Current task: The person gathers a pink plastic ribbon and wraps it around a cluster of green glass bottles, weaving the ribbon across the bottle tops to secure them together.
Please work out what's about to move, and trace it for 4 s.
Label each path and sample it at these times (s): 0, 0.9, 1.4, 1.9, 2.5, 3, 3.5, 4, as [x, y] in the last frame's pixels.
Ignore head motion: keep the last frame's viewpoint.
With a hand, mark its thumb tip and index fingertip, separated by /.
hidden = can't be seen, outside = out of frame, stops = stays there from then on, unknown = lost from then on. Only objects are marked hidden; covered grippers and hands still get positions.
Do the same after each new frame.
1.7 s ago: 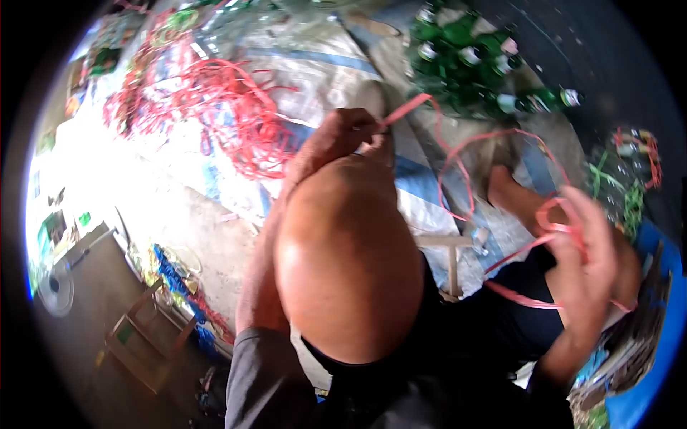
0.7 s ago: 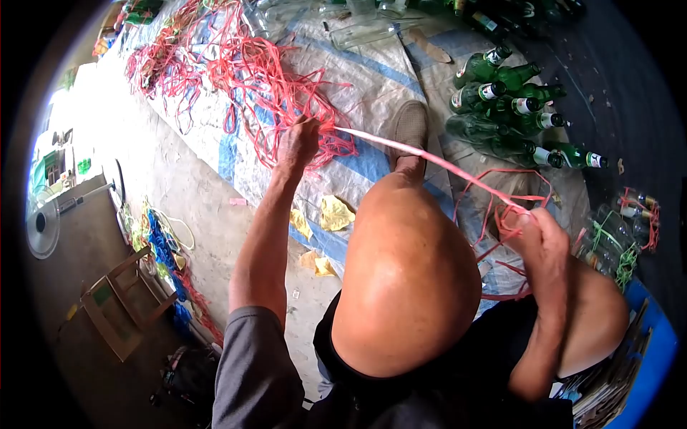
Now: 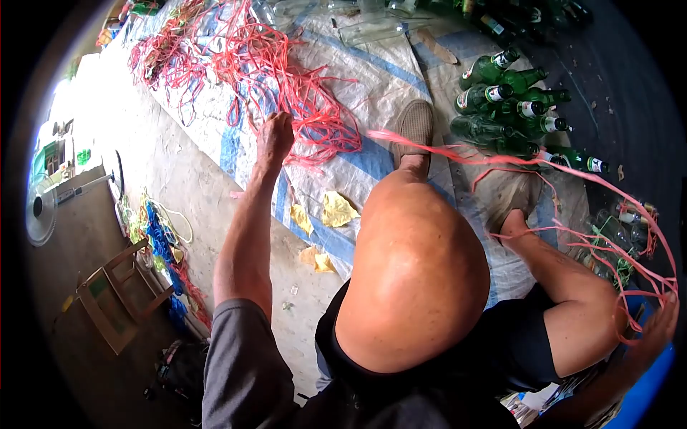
long pink plastic ribbon: [633, 209] [586, 241] [601, 268] [605, 349] [601, 394] [592, 383] [592, 395] [584, 403]
tangled heap of red plastic ribbons: [258, 75] [242, 54] [269, 70] stops
left hand: [289, 119]/[290, 118] [257, 139]/[261, 139] [225, 157]/[231, 138] [306, 108]/[309, 85] [645, 267]/[656, 227] [619, 253]/[626, 222] [619, 367]/[633, 361] [588, 374]/[596, 364]
right hand: [674, 298]/[671, 293] [629, 334]/[628, 325] [618, 340]/[613, 330] [617, 383]/[612, 376] outside [604, 407]/[606, 397] [606, 407]/[607, 398] [598, 417]/[597, 409]

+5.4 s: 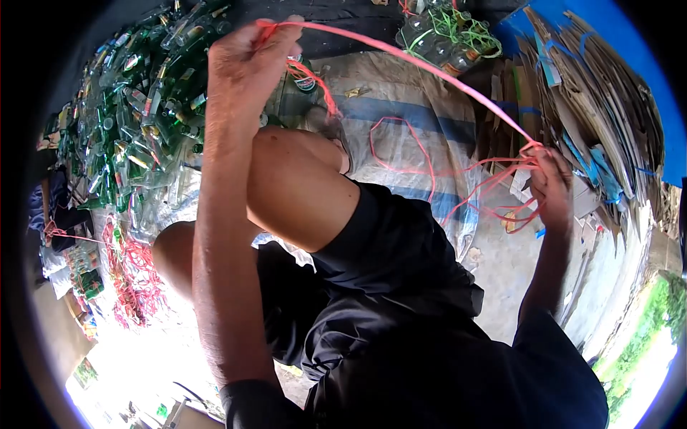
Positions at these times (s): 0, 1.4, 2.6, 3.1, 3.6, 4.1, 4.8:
long pink plastic ribbon: [505, 123] [266, 92] [191, 135] [193, 117] [193, 100] [209, 121] [210, 153]
left hand: [298, 27]/[295, 32] [258, 108]/[245, 111] [147, 201]/[152, 202] [145, 172]/[150, 173] [160, 142]/[163, 144] [191, 147]/[194, 151] [210, 159]/[213, 164]
right hand: [543, 152]/[533, 154] [281, 111]/[267, 73] [224, 99]/[237, 101] [237, 88]/[246, 89] [226, 72]/[232, 78] [243, 86]/[249, 90] [256, 96]/[259, 100]

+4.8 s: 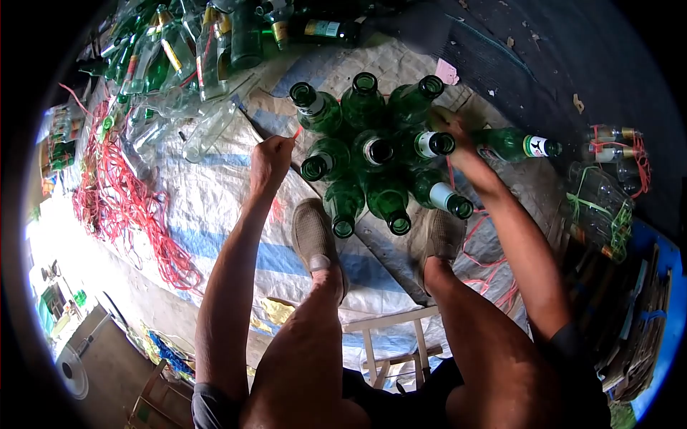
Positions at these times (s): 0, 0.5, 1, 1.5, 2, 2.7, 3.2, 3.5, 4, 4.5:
long pink plastic ribbon: [297, 132] [304, 144] [307, 144] [319, 186] [333, 263] [328, 185] [364, 248] [384, 253] [423, 226] [414, 242]
left hand: [291, 140]/[289, 146] [297, 160]/[299, 161] [303, 174]/[305, 176] [318, 192]/[325, 199] [337, 211]/[341, 220] [352, 220]/[352, 227] [365, 223]/[367, 234] [382, 225]/[387, 235] [410, 222]/[416, 232] [414, 221]/[416, 231]
right hand: [428, 111]/[423, 116] [434, 137]/[427, 136] [441, 155]/[439, 164] [438, 181]/[438, 170] [437, 204]/[436, 200] [427, 206]/[427, 201] [424, 214]/[420, 216] [421, 224]/[426, 232] [414, 255]/[417, 267] [420, 245]/[422, 249]

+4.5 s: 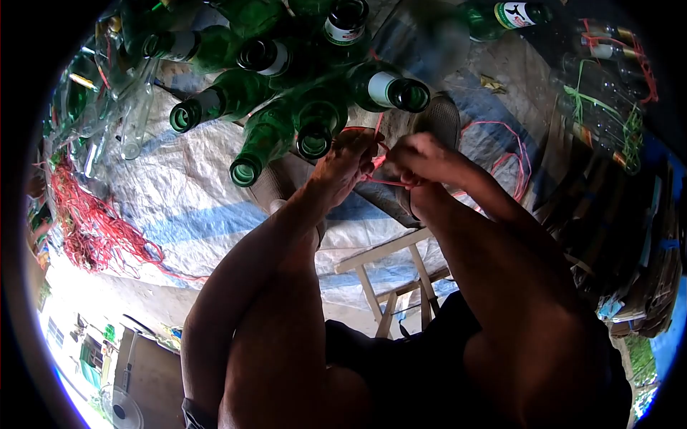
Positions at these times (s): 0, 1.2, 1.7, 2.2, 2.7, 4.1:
long pink plastic ribbon: [378, 159] [377, 158] [387, 145] [401, 140] [403, 134] [414, 128]
left hand: [371, 133]/[377, 145] [366, 145]/[370, 151] [377, 129]/[382, 135] [379, 112]/[375, 123] [387, 117]/[386, 118] [386, 111]/[390, 121]
right hand: [387, 161]/[393, 165] [388, 131]/[384, 143] [392, 121]/[391, 133] [407, 107]/[411, 123] [406, 107]/[407, 118] [416, 97]/[402, 108]

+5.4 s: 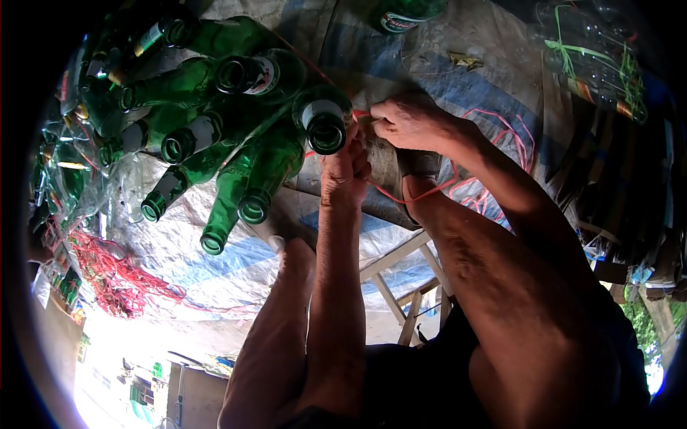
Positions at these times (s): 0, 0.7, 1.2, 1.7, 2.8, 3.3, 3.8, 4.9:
long pink plastic ribbon: [361, 116] [364, 187] [358, 182] [367, 181] [371, 180] [383, 182] [388, 179] [377, 184]
left hand: [355, 123]/[355, 136] [331, 129]/[324, 143] [335, 131]/[332, 134] [335, 131]/[334, 133] [336, 134]/[331, 142] [344, 125]/[353, 121] [351, 122]/[364, 124] [345, 131]/[354, 137]
right hand: [380, 121]/[386, 122] [362, 76]/[375, 75] [365, 55]/[352, 53] [322, 49]/[312, 53] [320, 48]/[313, 53] [378, 77]/[369, 74] [381, 100]/[374, 96] [341, 121]/[344, 117]

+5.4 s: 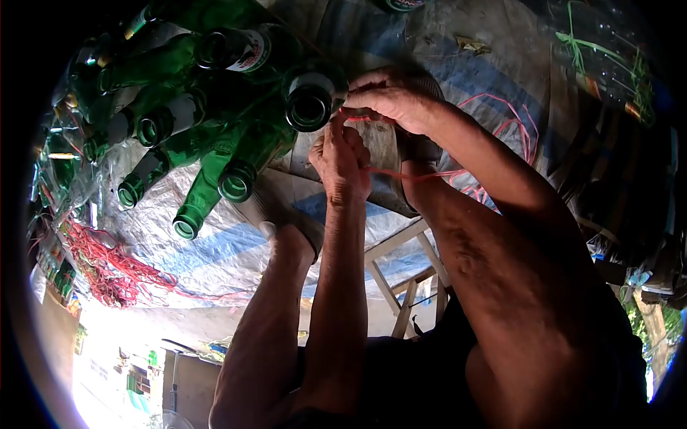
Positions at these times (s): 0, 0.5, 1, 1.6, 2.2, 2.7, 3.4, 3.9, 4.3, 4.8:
long pink plastic ribbon: [378, 171] [384, 164] [385, 165] [378, 161] stops
left hand: [335, 114]/[351, 115] [336, 111]/[342, 120] [342, 114]/[344, 106] [342, 105]/[342, 103] [342, 102]/[342, 101] [348, 102]/[341, 97] [345, 99]/[335, 95] [344, 98]/[334, 97] [345, 100]/[336, 98] [341, 101]/[341, 98]
right hand: [341, 99]/[337, 100] [340, 101]/[339, 97] [344, 104]/[342, 102] [352, 98]/[345, 97] [350, 97]/[346, 96] [360, 95]/[348, 93] [357, 93]/[345, 92] [350, 94]/[349, 102] stops

